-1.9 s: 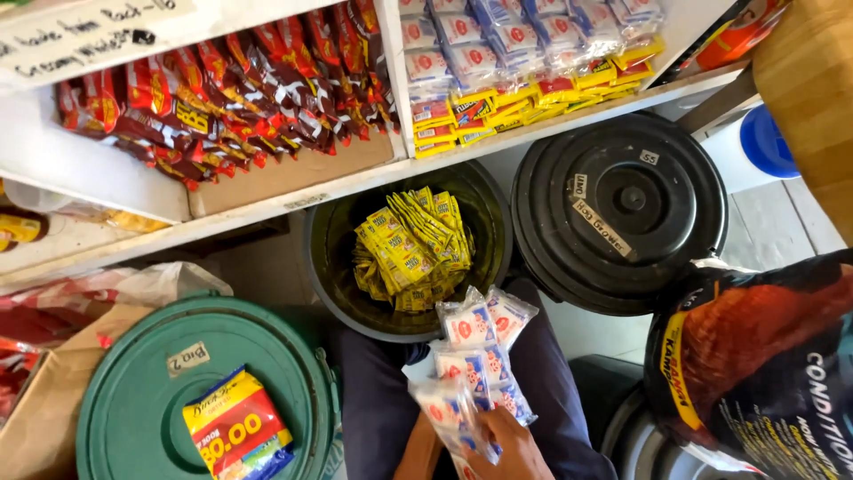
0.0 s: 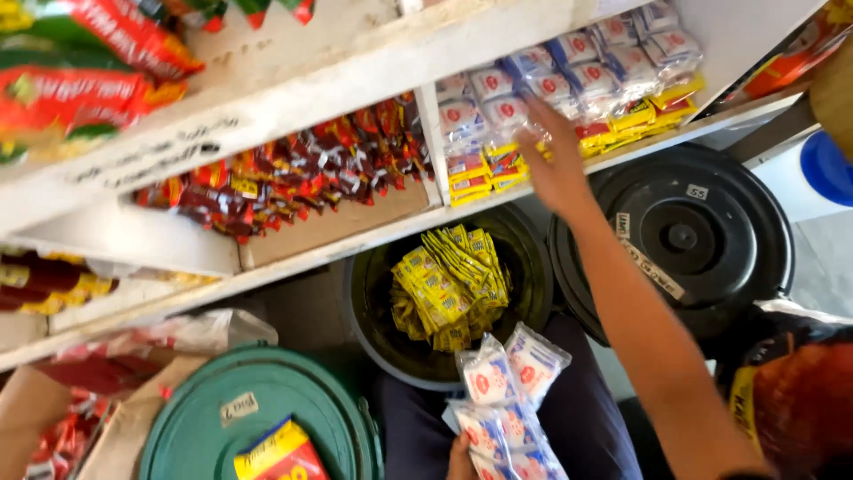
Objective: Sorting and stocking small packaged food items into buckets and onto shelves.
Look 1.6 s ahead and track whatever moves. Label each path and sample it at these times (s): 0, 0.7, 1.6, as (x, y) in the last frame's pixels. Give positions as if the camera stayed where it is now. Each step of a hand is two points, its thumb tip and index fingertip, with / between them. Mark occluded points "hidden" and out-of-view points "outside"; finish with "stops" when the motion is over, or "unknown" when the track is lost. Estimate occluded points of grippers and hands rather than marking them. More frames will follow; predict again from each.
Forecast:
bunch of white sachet packs: (510, 397) (521, 363) (487, 332)
white sachet pack with red logos: (490, 451) (515, 436) (552, 452)
left hand: (464, 434)/(494, 412) (481, 392)/(502, 362) (475, 382)/(491, 358)
right hand: (522, 137)/(535, 106) (534, 468)/(567, 406) (557, 454)/(562, 416)

